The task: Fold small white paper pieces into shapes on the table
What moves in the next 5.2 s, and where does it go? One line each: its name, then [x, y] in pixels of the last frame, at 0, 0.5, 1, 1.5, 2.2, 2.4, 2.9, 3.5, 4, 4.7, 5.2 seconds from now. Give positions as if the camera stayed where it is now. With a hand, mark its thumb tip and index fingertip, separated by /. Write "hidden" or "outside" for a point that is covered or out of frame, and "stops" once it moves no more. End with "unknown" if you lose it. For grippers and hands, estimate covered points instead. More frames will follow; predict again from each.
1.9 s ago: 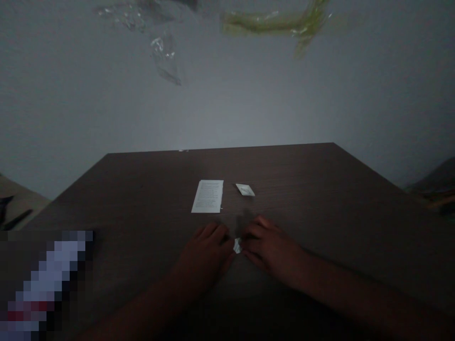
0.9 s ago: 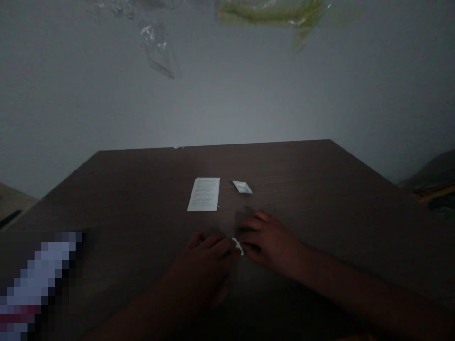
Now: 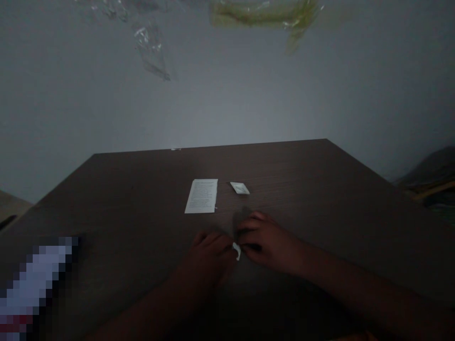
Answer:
small folded white paper piece: [237, 250] [237, 252] [236, 248] [236, 248] [238, 247] [239, 247] [239, 244] [240, 255] [240, 256] [239, 250] [231, 242]
left hand: [227, 261]/[235, 260] [228, 253]/[236, 255] [221, 267]/[235, 262] [223, 266]/[233, 264] [221, 257]/[236, 255] [224, 260]/[239, 253] [222, 268]/[237, 255] [229, 256]/[238, 263] [232, 268]/[234, 272] [230, 264]/[234, 266] [225, 252]/[236, 236]
right hand: [242, 250]/[238, 252] [241, 244]/[241, 247] [239, 247]/[239, 249] [240, 239]/[238, 241] [243, 242]/[242, 245] [242, 241]/[240, 243] [244, 253]/[241, 243] [241, 245]/[242, 243] [244, 249]/[244, 248] [244, 272]/[242, 249] [238, 247]/[236, 238]

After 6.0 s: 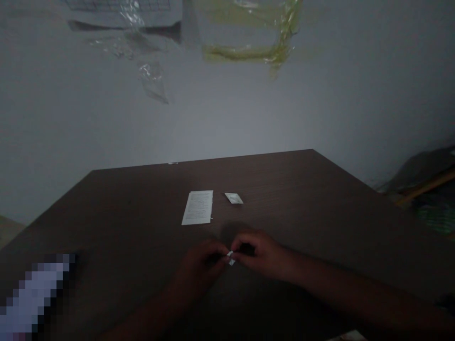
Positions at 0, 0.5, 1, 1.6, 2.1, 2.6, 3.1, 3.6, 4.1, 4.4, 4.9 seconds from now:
small folded white paper piece: [231, 258] [231, 257] [227, 241] [231, 242] [232, 247] [229, 248] [236, 244] [230, 239] [224, 247] [223, 250] [224, 251]
left hand: [227, 257]/[229, 260] [226, 252]/[227, 259] [215, 241]/[216, 245] [212, 254]/[226, 246] [220, 256]/[230, 252] [225, 252]/[224, 250] [228, 258]/[234, 261] [229, 265]/[238, 262] [220, 257]/[226, 259] [213, 256]/[225, 243] [216, 261]/[226, 245]
right hand: [231, 258]/[232, 256] [231, 254]/[234, 256] [236, 240]/[241, 240] [241, 245]/[242, 249] [238, 255]/[233, 251] [233, 252]/[238, 245] [235, 250]/[231, 232] [235, 246]/[229, 237] [234, 254]/[223, 254] [228, 250]/[224, 252] [227, 259]/[226, 252]

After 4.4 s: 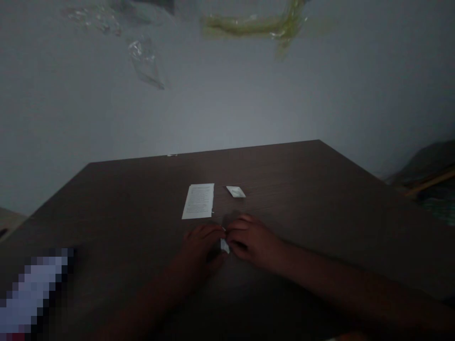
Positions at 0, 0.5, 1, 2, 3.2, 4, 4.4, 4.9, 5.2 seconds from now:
small folded white paper piece: [225, 244] [226, 245] [233, 244] [236, 240] [235, 254] [236, 252] [236, 250] [237, 249] [231, 251]
diamond-shaped folded white paper: [236, 191] [236, 191] [236, 191] [236, 191] [236, 191] [236, 191] [236, 191] [237, 191] [235, 215]
left hand: [215, 250]/[226, 238] [218, 255]/[227, 239] [220, 253]/[232, 257] [218, 253]/[237, 255] [223, 253]/[233, 250] [217, 264]/[233, 249] [219, 259]/[234, 246] [222, 256]/[236, 243] [219, 243]/[226, 240]
right hand: [229, 245]/[226, 247] [229, 253]/[227, 246] [239, 239]/[237, 241] [244, 241]/[241, 237] [241, 241]/[240, 243] [246, 266]/[241, 253] [241, 229]/[236, 218] [245, 212]/[233, 204] [244, 219]/[242, 219]

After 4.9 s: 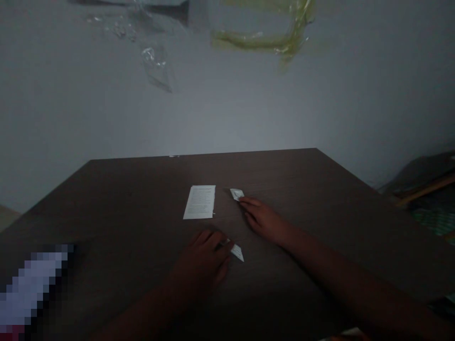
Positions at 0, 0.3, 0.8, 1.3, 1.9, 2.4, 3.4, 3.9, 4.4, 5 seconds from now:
small folded white paper piece: [236, 251] [231, 252] [231, 252] [231, 252] [228, 243] [234, 227] [232, 242] [231, 245] [233, 249] [232, 242]
diamond-shaped folded white paper: [237, 194] [236, 217] [229, 235] [228, 232] [219, 222] [233, 248] [233, 251] [232, 250] [233, 253] [233, 245]
left hand: [221, 258]/[235, 246] [219, 244]/[226, 241] [222, 242]/[225, 229] [217, 235]/[220, 235] [211, 229]/[214, 224] [219, 249]/[226, 223] [220, 251]/[224, 219] [217, 255]/[230, 252] [222, 259]/[226, 264] [218, 251]/[229, 240]
right hand: [244, 215]/[233, 207] [244, 221]/[242, 221] [241, 236]/[241, 240] [240, 233]/[239, 230] [237, 246]/[234, 249] [240, 230]/[238, 232] [241, 240]/[237, 246] [239, 254]/[235, 250] [241, 258]/[240, 254] [240, 248]/[237, 247]

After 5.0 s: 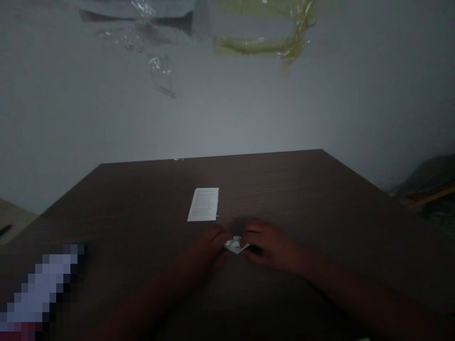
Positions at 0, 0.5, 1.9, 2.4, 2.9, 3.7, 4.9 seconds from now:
diamond-shaped folded white paper: [236, 246] [235, 188] stops
stack of printed paper sheets: [204, 204] [205, 206] [234, 240] [235, 239] [234, 238] [239, 241] [231, 237]
left hand: [222, 252]/[233, 241] [215, 234]/[216, 221] [221, 246]/[230, 235] unknown
right hand: [244, 250]/[241, 249] [246, 226]/[243, 198] [236, 245]/[235, 243] [240, 237]/[241, 238] [241, 236]/[241, 235] [242, 233]/[243, 232] [249, 244]/[237, 243]

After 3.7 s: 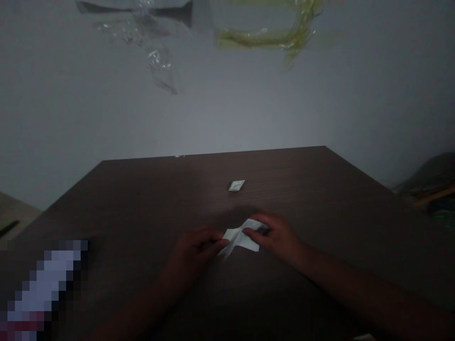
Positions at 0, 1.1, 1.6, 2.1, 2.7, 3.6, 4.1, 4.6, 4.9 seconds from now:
stack of printed paper sheets: [240, 238] [232, 234] [230, 240] [224, 235] [225, 234] [224, 222] [192, 203] stops
single printed paper sheet: hidden hidden hidden hidden hidden [247, 209] [243, 220] [233, 232] [237, 234]
right hand: [243, 229]/[244, 229] [250, 241]/[238, 240] [249, 244]/[233, 239] [248, 250]/[234, 236] [249, 233]/[239, 227] [259, 218]/[246, 207] [263, 234]/[253, 233] [250, 256]/[241, 245] [248, 264]/[237, 239]

